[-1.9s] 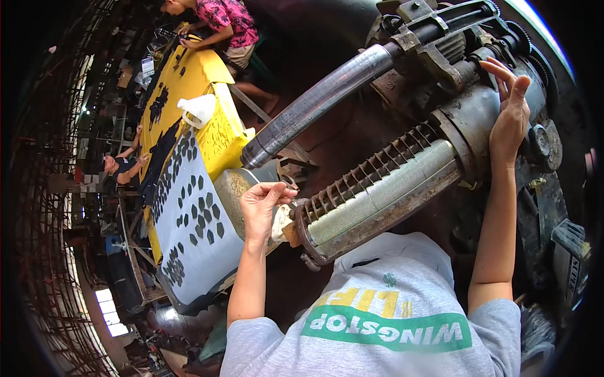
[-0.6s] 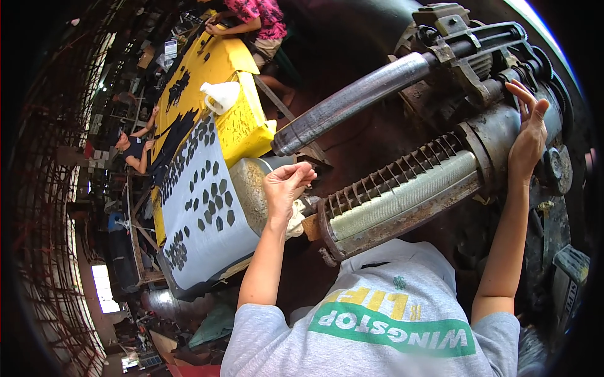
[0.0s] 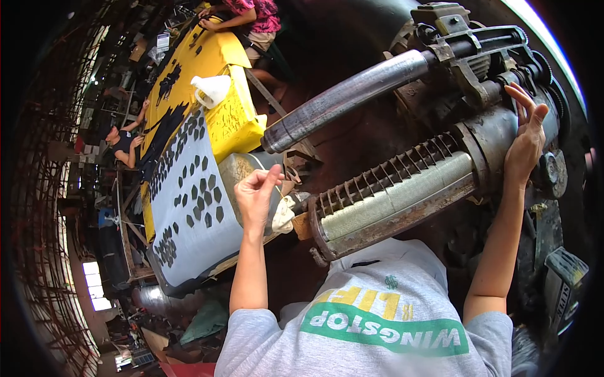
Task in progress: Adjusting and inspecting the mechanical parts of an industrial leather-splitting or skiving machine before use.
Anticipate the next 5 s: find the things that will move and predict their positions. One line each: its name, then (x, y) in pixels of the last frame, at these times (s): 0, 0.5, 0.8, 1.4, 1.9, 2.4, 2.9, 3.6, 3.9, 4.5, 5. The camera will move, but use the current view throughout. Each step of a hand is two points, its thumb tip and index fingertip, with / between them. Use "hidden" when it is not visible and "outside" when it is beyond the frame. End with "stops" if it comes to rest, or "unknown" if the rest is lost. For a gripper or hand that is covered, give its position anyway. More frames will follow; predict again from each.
left hand: (280, 171)/(280, 175) (288, 176)/(286, 170) (310, 215)/(310, 199) (317, 217)/(319, 206) (317, 217)/(318, 208) (318, 220)/(318, 211) (320, 219)/(319, 211) (325, 209)/(318, 208) (324, 207)/(318, 205) (321, 194)/(315, 193) (315, 206)/(317, 196)

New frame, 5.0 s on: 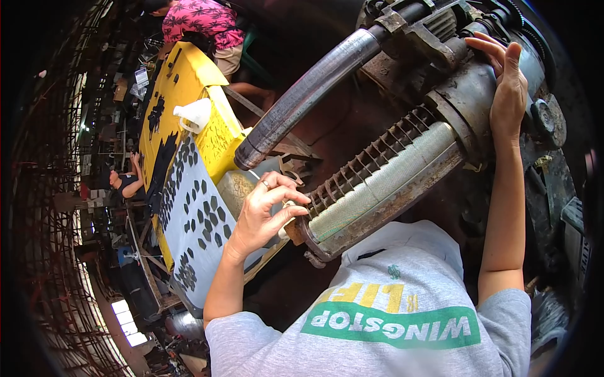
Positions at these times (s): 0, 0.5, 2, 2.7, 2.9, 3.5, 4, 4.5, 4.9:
left hand: (303, 210)/(302, 200) (308, 217)/(307, 206) (311, 212)/(305, 207) (292, 171)/(285, 184) (295, 182)/(286, 187) (285, 173)/(287, 165) (302, 211)/(307, 202) (309, 211)/(307, 205) (310, 205)/(307, 204)

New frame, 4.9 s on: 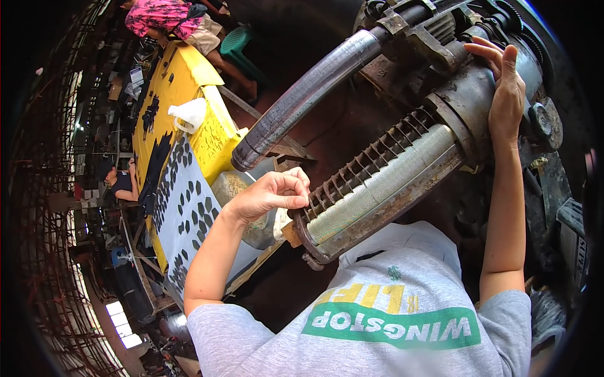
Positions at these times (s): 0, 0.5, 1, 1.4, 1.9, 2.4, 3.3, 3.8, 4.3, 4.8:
left hand: (308, 206)/(305, 205) (298, 174)/(293, 174) (305, 200)/(309, 192) (310, 206)/(311, 199) (313, 205)/(309, 201) (312, 204)/(307, 200) (281, 159)/(282, 152) (280, 159)/(282, 150) (284, 166)/(291, 167) (283, 163)/(289, 167)

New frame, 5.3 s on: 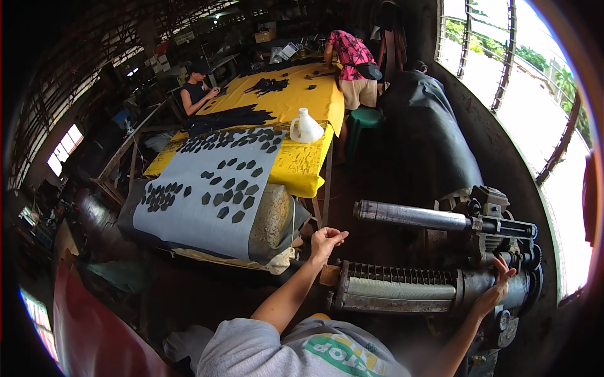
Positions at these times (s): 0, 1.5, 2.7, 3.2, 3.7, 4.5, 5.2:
left hand: (346, 232)/(341, 234) (338, 239)/(339, 238) (331, 228)/(340, 231) (352, 265)/(357, 256) (360, 299)/(369, 265) (363, 297)/(372, 263) (366, 274)/(366, 261)

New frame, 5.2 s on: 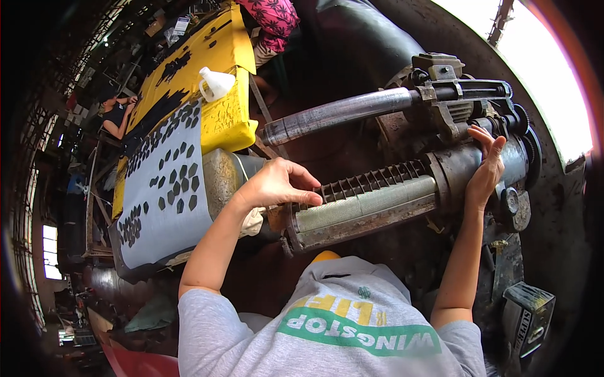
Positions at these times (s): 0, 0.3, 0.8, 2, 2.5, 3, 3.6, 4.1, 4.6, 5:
left hand: (318, 201)/(316, 185) (321, 201)/(317, 189) (323, 193)/(323, 181) (318, 203)/(325, 196) (319, 201)/(315, 197) (322, 203)/(327, 200) (326, 203)/(330, 201) (327, 200)/(334, 197) (334, 198)/(338, 197) (330, 198)/(328, 195)

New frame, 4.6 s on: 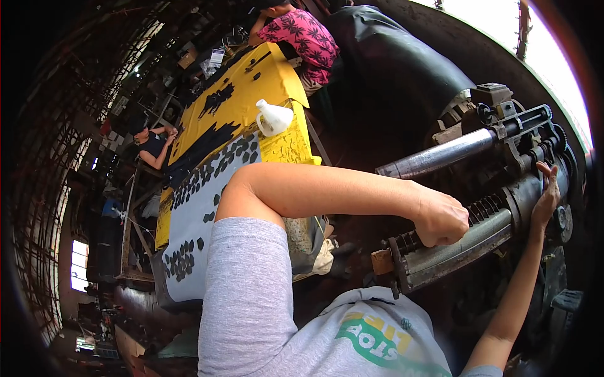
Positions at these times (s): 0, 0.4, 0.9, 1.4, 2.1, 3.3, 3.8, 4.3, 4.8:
left hand: (430, 236)/(433, 235) (426, 237)/(425, 235) (425, 239)/(426, 234) (429, 244)/(429, 237) (445, 226)/(446, 222) (386, 207)/(388, 201) (388, 196)/(388, 207) (385, 193)/(388, 206) (388, 206)/(390, 206)

